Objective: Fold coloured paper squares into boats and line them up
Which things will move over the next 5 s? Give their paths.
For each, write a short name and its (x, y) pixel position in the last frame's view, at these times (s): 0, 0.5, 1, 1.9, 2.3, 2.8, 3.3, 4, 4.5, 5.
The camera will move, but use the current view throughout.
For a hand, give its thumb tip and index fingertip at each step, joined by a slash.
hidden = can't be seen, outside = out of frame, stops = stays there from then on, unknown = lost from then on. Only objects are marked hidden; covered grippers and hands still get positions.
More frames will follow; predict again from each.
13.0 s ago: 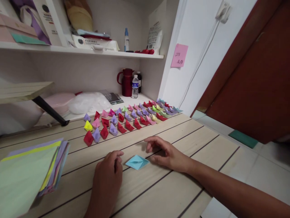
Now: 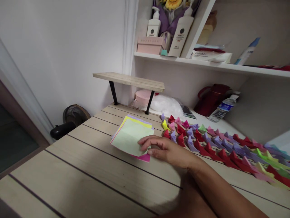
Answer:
light green paper sheet: (131, 137) (137, 133) outside outside outside outside outside outside outside outside
right hand: (148, 153)/(142, 153) (164, 130)/(159, 131) outside unknown

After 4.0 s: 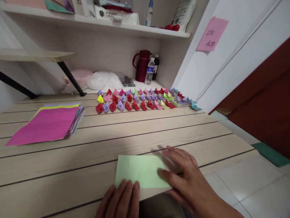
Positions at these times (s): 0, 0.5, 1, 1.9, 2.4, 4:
light green paper sheet: (143, 171) (143, 178) (140, 179) (140, 176) (139, 175) (156, 191)
right hand: (168, 186)/(159, 173) (169, 191)/(154, 182) (159, 171)/(163, 174) (155, 161)/(161, 160) (158, 213)/(151, 175) (136, 177)/(133, 171)

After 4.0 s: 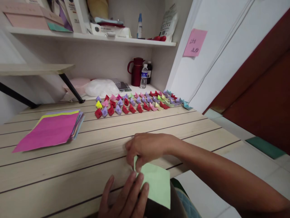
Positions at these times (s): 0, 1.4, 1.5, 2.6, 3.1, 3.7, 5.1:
light green paper sheet: (153, 182) (138, 170) (138, 170) (136, 166) (138, 173) (135, 165) (128, 135)
right hand: (134, 171)/(132, 167) (146, 165)/(152, 165) (146, 165)/(152, 164) (146, 211)/(139, 176) (157, 185)/(146, 179) (151, 139)/(144, 145) (133, 122)/(125, 113)

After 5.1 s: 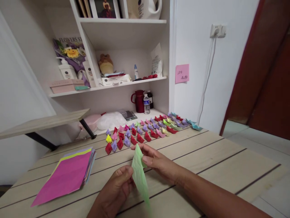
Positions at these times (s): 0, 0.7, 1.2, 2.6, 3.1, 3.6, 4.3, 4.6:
light green paper sheet: (140, 174) (142, 170) (142, 169) (145, 186) (145, 193) (147, 196) outside outside
left hand: (134, 167)/(138, 171) (135, 164)/(139, 166) (136, 162)/(142, 166) (125, 161)/(126, 162) (134, 186)/(138, 176) (134, 185)/(138, 178) outside outside
right hand: (143, 160)/(134, 150) (138, 172)/(132, 154) (141, 169)/(139, 160) (149, 179)/(143, 174) (153, 182)/(144, 182) (147, 186)/(144, 184) outside outside

